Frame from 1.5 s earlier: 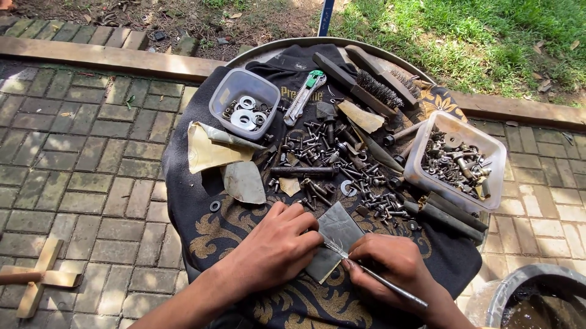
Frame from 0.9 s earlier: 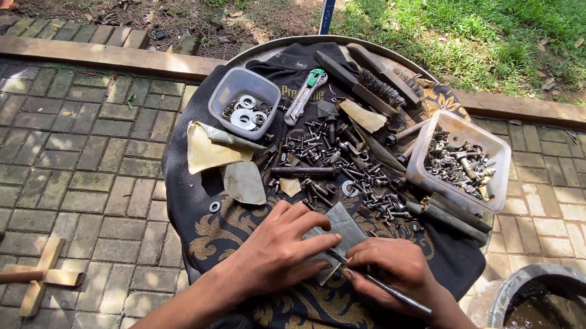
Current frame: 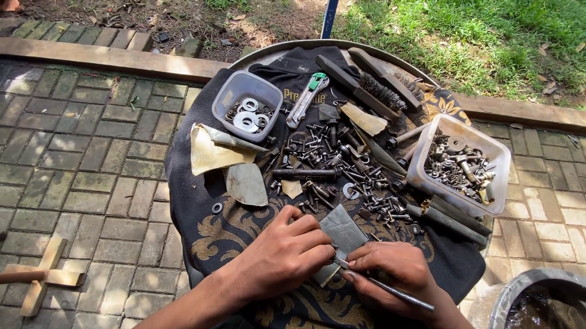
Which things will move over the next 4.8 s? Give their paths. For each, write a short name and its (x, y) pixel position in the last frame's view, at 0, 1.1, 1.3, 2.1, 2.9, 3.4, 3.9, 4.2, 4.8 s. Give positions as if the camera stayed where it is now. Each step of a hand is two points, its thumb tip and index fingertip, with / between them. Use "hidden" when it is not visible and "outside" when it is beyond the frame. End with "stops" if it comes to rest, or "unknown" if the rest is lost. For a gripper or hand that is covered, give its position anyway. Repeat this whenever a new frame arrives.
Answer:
thin metal-handled wire brush: (383, 284) (386, 282) (392, 280) (399, 289) (403, 285) (393, 258) (383, 262) (376, 278) (380, 281)
left hand: (328, 257)/(328, 252) (327, 261)/(325, 259) (332, 260)/(329, 257) (331, 274)/(332, 269) (340, 259)/(342, 254) (321, 245)/(328, 226) (311, 245)/(320, 237) (315, 241)/(319, 238) (315, 241)/(320, 238)
right hand: (347, 279)/(355, 272) (350, 273)/(346, 272) (354, 264)/(356, 276) (349, 288)/(353, 277) (352, 263)/(379, 276) (362, 256)/(362, 248) (350, 259)/(354, 250) (357, 272)/(362, 268) (356, 276)/(362, 272)

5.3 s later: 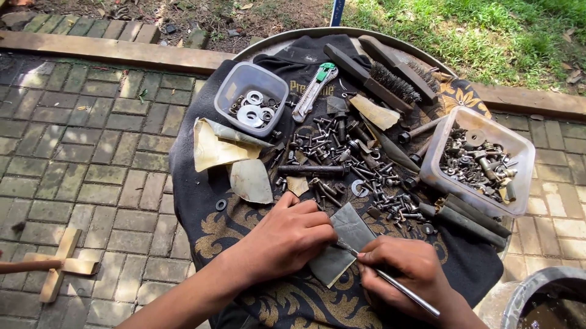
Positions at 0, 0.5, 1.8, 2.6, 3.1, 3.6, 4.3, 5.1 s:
thin metal-handled wire brush: (388, 279) (389, 281) (385, 287) (379, 292) (385, 283) (397, 286) (393, 295) (385, 284)
left hand: (321, 240)/(329, 238) (322, 241)/(328, 237) (328, 241)/(324, 238) (327, 243)/(325, 238) (326, 241)/(325, 238) (326, 241)/(320, 241) (326, 247)/(321, 247) (327, 251)/(323, 241)
right hand: (364, 274)/(364, 264) (365, 274)/(364, 264) (357, 274)/(368, 274) (355, 279)/(362, 277) (363, 272)/(370, 272) (368, 273)/(379, 275) (362, 279)/(372, 280) (363, 275)/(372, 274)

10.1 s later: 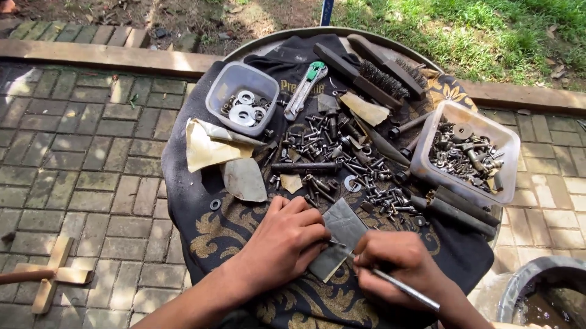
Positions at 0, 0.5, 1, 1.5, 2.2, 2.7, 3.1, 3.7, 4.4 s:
thin metal-handled wire brush: (388, 279) (388, 278) (388, 277) (389, 274) (379, 274) (377, 269) (378, 276) (388, 281) (384, 282)

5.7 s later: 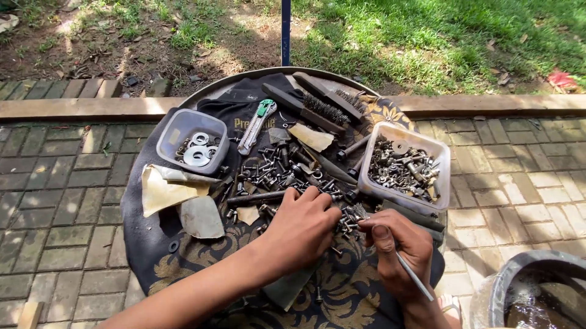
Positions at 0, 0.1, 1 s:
thin metal-handled wire brush: (400, 260) (402, 262) (342, 300)
left hand: (328, 230)/(326, 221) (327, 227)/(326, 216) (274, 277)/(275, 266)
right hand: (374, 227)/(359, 227) (375, 225)/(360, 229) (316, 299)/(320, 291)

